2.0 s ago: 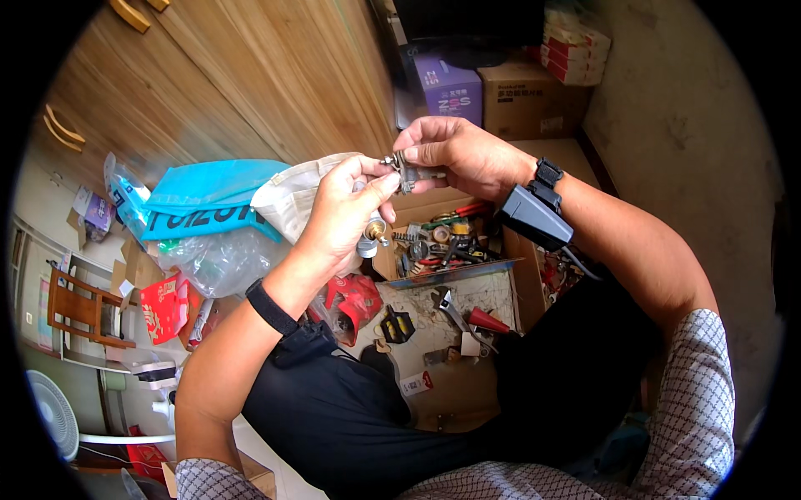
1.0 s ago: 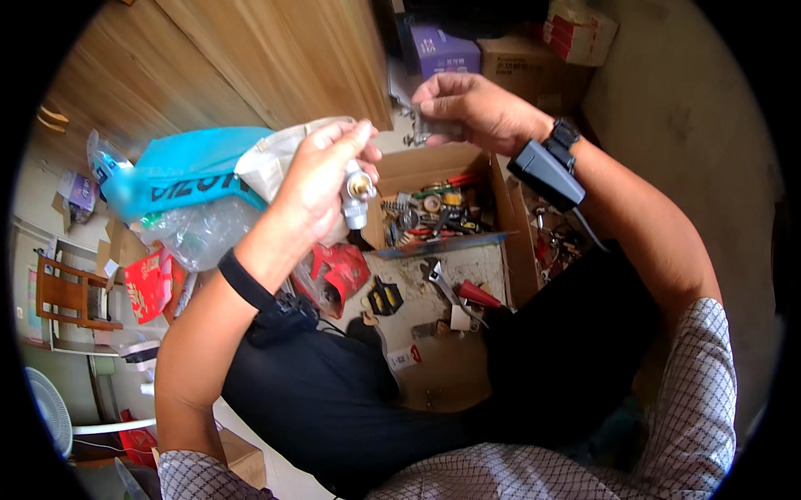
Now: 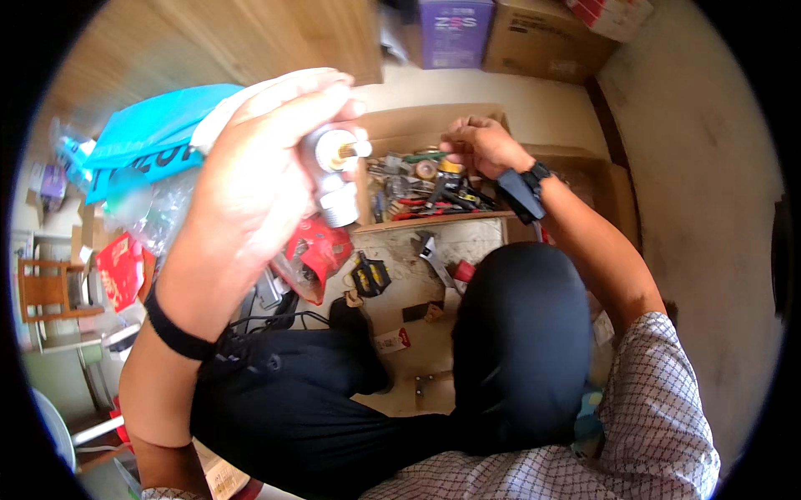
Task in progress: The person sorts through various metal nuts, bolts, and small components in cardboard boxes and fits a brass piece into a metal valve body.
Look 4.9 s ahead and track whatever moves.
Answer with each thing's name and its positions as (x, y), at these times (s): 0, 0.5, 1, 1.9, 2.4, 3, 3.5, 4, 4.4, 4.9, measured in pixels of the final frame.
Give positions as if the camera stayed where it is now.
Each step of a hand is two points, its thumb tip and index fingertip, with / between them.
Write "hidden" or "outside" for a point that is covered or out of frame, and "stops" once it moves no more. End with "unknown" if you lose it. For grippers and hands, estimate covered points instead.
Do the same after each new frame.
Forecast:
silver valve body: (329, 172) (306, 196) (337, 173) (356, 180) (355, 182) (363, 183) (368, 183) (361, 186) stops
brass valve cartridge: (343, 150) (301, 170) (337, 149) (356, 160) (354, 163) (361, 163) (366, 163) (359, 164) stops
left hand: (331, 85)/(355, 78) (317, 121)/(328, 120) (357, 108)/(358, 108) (377, 112)/(376, 113) (375, 113)/(375, 116) (384, 114)/(380, 115) (391, 117)/(386, 117) (381, 118)/(376, 118) stops
right hand: (450, 131)/(448, 131) (606, 277)/(604, 276) (534, 261)/(532, 258) (562, 263)/(559, 265) (529, 210)/(529, 214) (576, 252)/(575, 248) (559, 252)/(558, 249) (580, 251)/(579, 251) (562, 254)/(564, 252) (553, 256)/(560, 258)

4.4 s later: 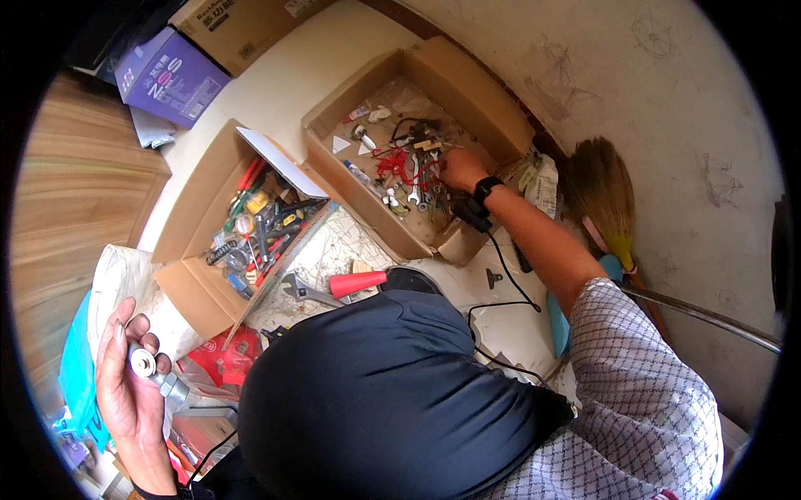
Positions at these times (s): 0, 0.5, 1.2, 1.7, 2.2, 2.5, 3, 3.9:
silver valve body: (158, 374) (155, 371) (160, 351) (163, 338) (132, 322) (129, 348) (125, 367) (126, 364)
brass valve cartridge: (143, 364) (140, 360) (155, 332) (166, 313) (122, 296) (114, 326) (108, 345) (113, 344)
small open-end wrench: hidden hidden (457, 185) (420, 200) (158, 322) (135, 359) (130, 376) (136, 357)
left hand: (113, 326)/(127, 300) (112, 325)/(126, 299) (127, 317)/(135, 283) (136, 311)/(137, 278) (83, 304)/(93, 251) (78, 335)/(79, 271) (75, 354)/(72, 295) (80, 349)/(76, 293)
right hand: (442, 174)/(444, 169) (434, 182)/(446, 176) (462, 192)/(469, 184) (433, 201)/(438, 201) (178, 319)/(198, 321) (151, 358)/(171, 358) (143, 375)/(162, 370) (136, 350)/(140, 319)

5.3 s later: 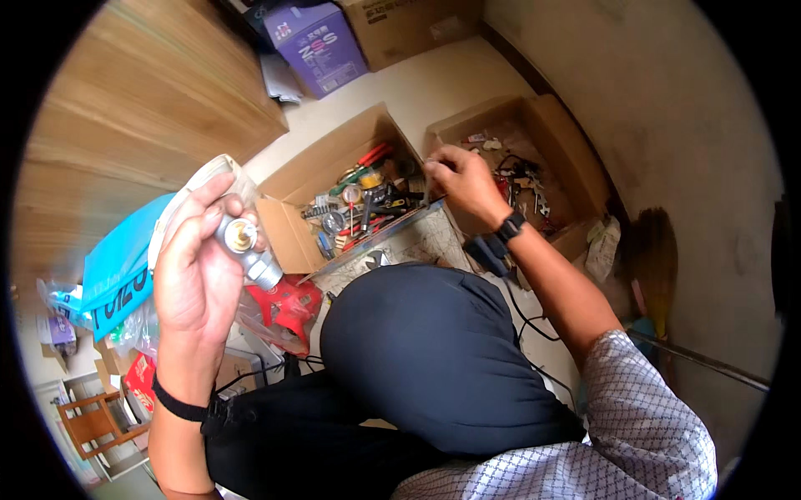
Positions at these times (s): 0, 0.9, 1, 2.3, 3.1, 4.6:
silver valve body: (248, 250) (231, 257) (231, 257) (240, 252) (270, 237) (270, 211)
brass valve cartridge: (242, 235) (216, 243) (216, 243) (228, 236) (262, 220) (272, 196)
flat notched multi-size wrench: hidden hidden hidden (542, 192) (466, 163) (306, 244)
left hand: (210, 213)/(231, 176) (207, 217)/(219, 184) (208, 218)/(219, 184) (216, 211)/(230, 182) (238, 196)/(253, 169) (237, 177)/(259, 143)
right hand: (432, 164)/(435, 168) (533, 214)/(531, 208) (541, 214)/(540, 209) (541, 205)/(541, 208) (482, 185)/(475, 188) (358, 210)/(367, 240)

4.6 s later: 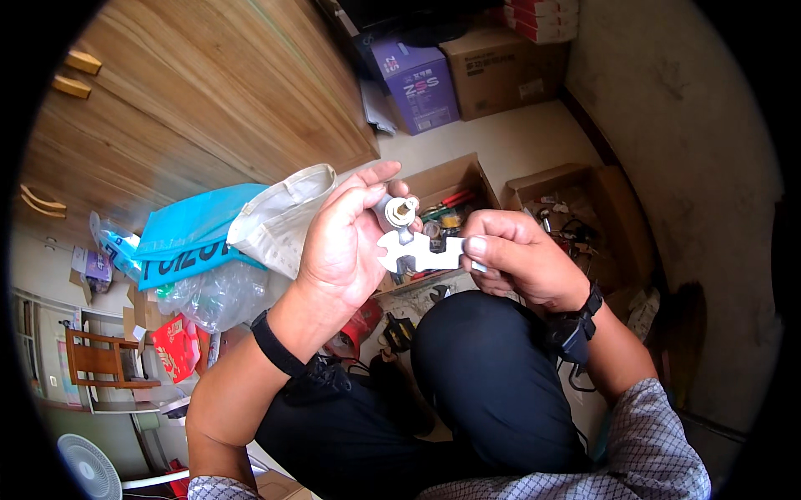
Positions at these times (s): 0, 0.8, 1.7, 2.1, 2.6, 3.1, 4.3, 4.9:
silver valve body: (396, 222) (418, 251) (408, 245) (415, 247) (416, 243) (414, 254) (409, 237) (413, 247)
brass valve cartridge: (400, 211) (415, 230) (409, 229) (420, 231) (423, 227) (416, 248) (430, 220) (432, 234)
flat notched multi-size wrench: (428, 254) (440, 226) (442, 183) (429, 179) (423, 183) (416, 197) (435, 198) (431, 202)
left hand: (377, 188)/(396, 166) (396, 192)/(419, 170) (392, 192)/(409, 179) (400, 196)/(421, 187) (398, 190)/(417, 181) (399, 197)/(418, 178) (405, 171)/(420, 176) (395, 162)/(422, 163)
right hand: (475, 238)/(474, 262) (480, 215)/(482, 240) (475, 204)/(452, 204) (455, 208)/(443, 205) (444, 211)/(442, 210) (435, 235)/(441, 230) (403, 122)/(412, 137) (377, 132)/(409, 137)

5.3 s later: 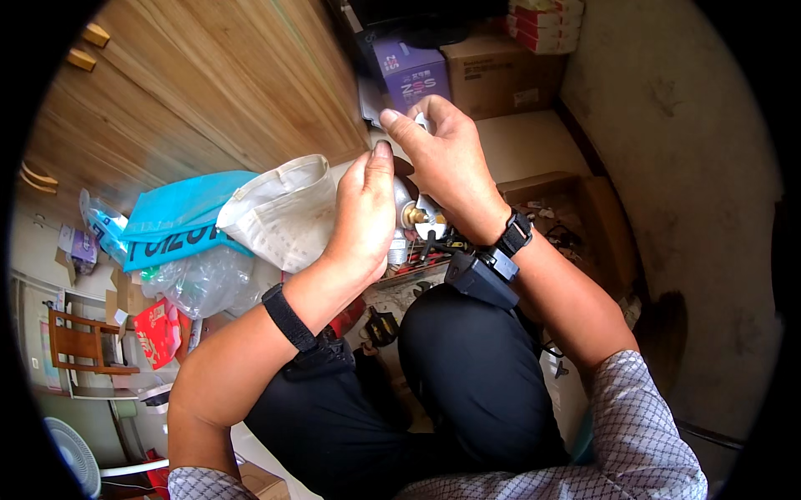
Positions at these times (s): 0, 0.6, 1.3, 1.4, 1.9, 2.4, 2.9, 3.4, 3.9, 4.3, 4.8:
silver valve body: (400, 226) (401, 226) (401, 232) (400, 233) (398, 230) (398, 230) (407, 243) (397, 240) (399, 253) hidden hidden
brass valve cartridge: (414, 215) (415, 214) (416, 219) (415, 219) (410, 216) (408, 216) (423, 231) (418, 223) (402, 215) (387, 208) (366, 198)
flat notched multi-size wrench: (427, 196) (423, 196) (422, 199) (420, 200) (420, 199) (417, 202) (415, 195) (398, 183) (364, 202) (354, 203) (340, 205)
left hand: (381, 147)/(407, 151) (379, 150)/(407, 159) (385, 152)/(410, 151) (385, 152)/(410, 151) (382, 152)/(407, 157) (378, 152)/(404, 158) (396, 157)/(417, 158) (400, 164)/(417, 177) (398, 175)/(417, 190) (341, 161)/(371, 170) (315, 129)/(346, 160)
right hand: (388, 117)/(408, 135) (394, 112)/(408, 135) (380, 115)/(400, 132) (376, 114)/(397, 131) (381, 114)/(402, 136) (381, 116)/(399, 135) (360, 127)/(386, 136) (335, 157)/(366, 156) (337, 225)/(340, 209) (328, 261)/(310, 240) (307, 320)/(286, 294)

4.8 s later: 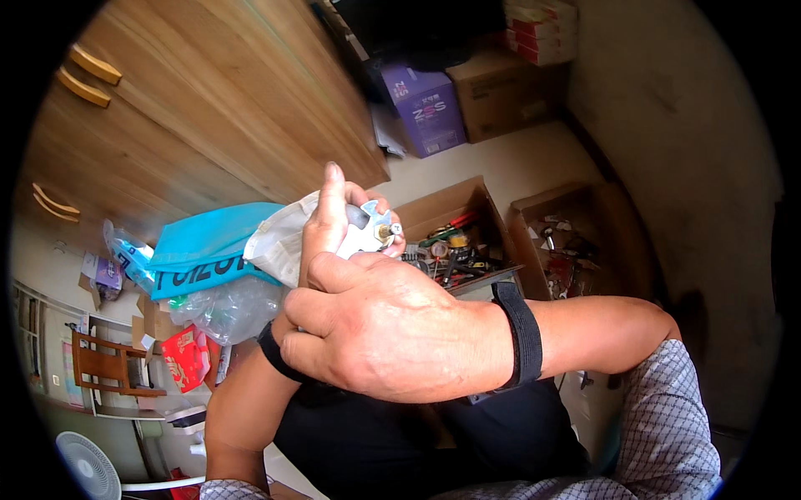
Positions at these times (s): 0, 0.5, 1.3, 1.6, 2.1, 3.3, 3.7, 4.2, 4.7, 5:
silver valve body: hidden hidden (353, 263) (403, 276) (419, 281) (366, 240) (346, 247) (345, 246) (345, 250) (343, 255)
brass valve cartridge: (384, 232) (367, 230) (335, 227) (410, 260) hidden (383, 222) (358, 232) (345, 228) (343, 234) (348, 234)
flat notched multi-size wrench: (360, 242) (344, 251) (383, 256) (430, 229) (340, 239) hidden hidden hidden hidden hidden
left hand: (332, 170)/(363, 198) (325, 162)/(348, 203) (304, 169)/(331, 208) (377, 187)/(406, 222) (399, 199)/(418, 220) (319, 171)/(360, 201) (295, 173)/(335, 203) (294, 188)/(336, 208) (297, 197)/(337, 212) (302, 197)/(339, 215)
right hand: (336, 347)/(316, 325) (371, 370)/(359, 355) (441, 294)/(434, 239) (453, 175)/(439, 152) (337, 254)/(314, 236) (392, 172)/(413, 193) (358, 223)/(376, 244) (345, 219)/(372, 221) (355, 229)/(361, 224) (367, 220)/(370, 214)

